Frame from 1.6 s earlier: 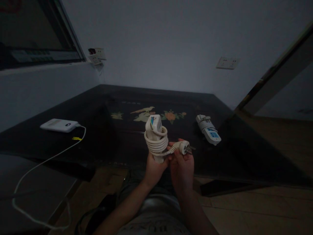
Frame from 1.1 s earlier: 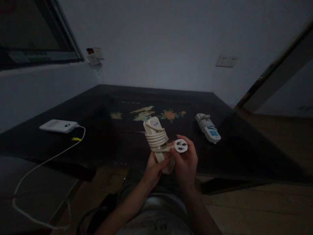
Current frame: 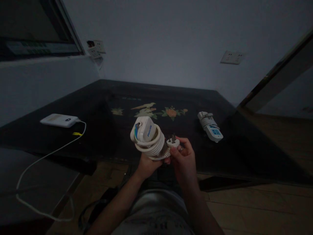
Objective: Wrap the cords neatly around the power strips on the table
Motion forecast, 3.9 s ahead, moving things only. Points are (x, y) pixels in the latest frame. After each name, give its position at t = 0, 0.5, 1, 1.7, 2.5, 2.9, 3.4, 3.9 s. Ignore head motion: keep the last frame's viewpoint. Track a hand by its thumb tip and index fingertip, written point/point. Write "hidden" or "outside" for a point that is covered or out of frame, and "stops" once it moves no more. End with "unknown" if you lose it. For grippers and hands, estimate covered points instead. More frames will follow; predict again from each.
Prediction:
cream power strip with wrapped cord: (149, 140) (151, 145) (154, 142) (157, 141) (161, 145) (163, 145) (162, 147) (163, 144)
left hand: (169, 160)/(166, 153) (170, 165)/(168, 164) (172, 162)/(170, 157) (166, 159)/(166, 146) (162, 153)/(164, 144) (162, 149)/(165, 139) (160, 148)/(164, 141) (162, 148)/(161, 142)
right hand: (170, 147)/(175, 141) (167, 151)/(170, 143) (172, 146)/(171, 140) (172, 148)/(171, 139) (174, 152)/(180, 139) (163, 155)/(168, 133) (161, 155)/(166, 133) (164, 155)/(160, 143)

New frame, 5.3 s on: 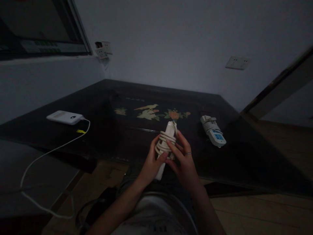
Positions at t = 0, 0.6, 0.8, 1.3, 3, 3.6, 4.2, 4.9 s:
left hand: (167, 151)/(161, 136) (169, 153)/(161, 135) (169, 153)/(162, 136) (169, 154)/(160, 135) (157, 144)/(171, 147) (154, 149)/(163, 145) (161, 157)/(157, 141) (155, 142)/(164, 142)
right hand: (167, 158)/(168, 141) (168, 158)/(171, 140) (167, 159)/(171, 142) (167, 160)/(173, 141) (168, 160)/(177, 142) (170, 159)/(178, 141) (174, 157)/(174, 147) (159, 175)/(177, 147)

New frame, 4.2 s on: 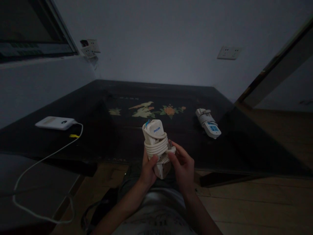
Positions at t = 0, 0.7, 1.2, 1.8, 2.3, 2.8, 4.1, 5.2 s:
cream power strip with wrapped cord: (157, 147) (157, 143) (190, 127) (194, 122) stops
left hand: (155, 154)/(152, 139) (149, 140)/(159, 138) (188, 127)/(188, 122) (194, 129)/(195, 117) (193, 129)/(192, 117) (195, 130)/(192, 117) (197, 131)/(191, 117) unknown
right hand: (169, 152)/(169, 143) (156, 171)/(172, 142) (189, 143)/(199, 129) (192, 133)/(196, 123) (193, 131)/(198, 123) (193, 133)/(196, 126) (195, 135)/(198, 127) (154, 121)/(157, 114)

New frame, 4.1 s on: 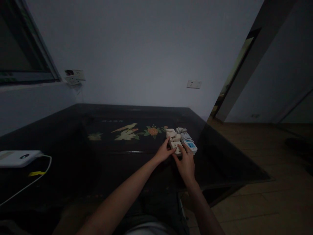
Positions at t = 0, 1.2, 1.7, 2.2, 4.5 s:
right hand: (175, 153)/(178, 145) (137, 144)/(139, 136) (145, 138)/(142, 134) (144, 136)/(139, 140) (145, 136)/(141, 141)

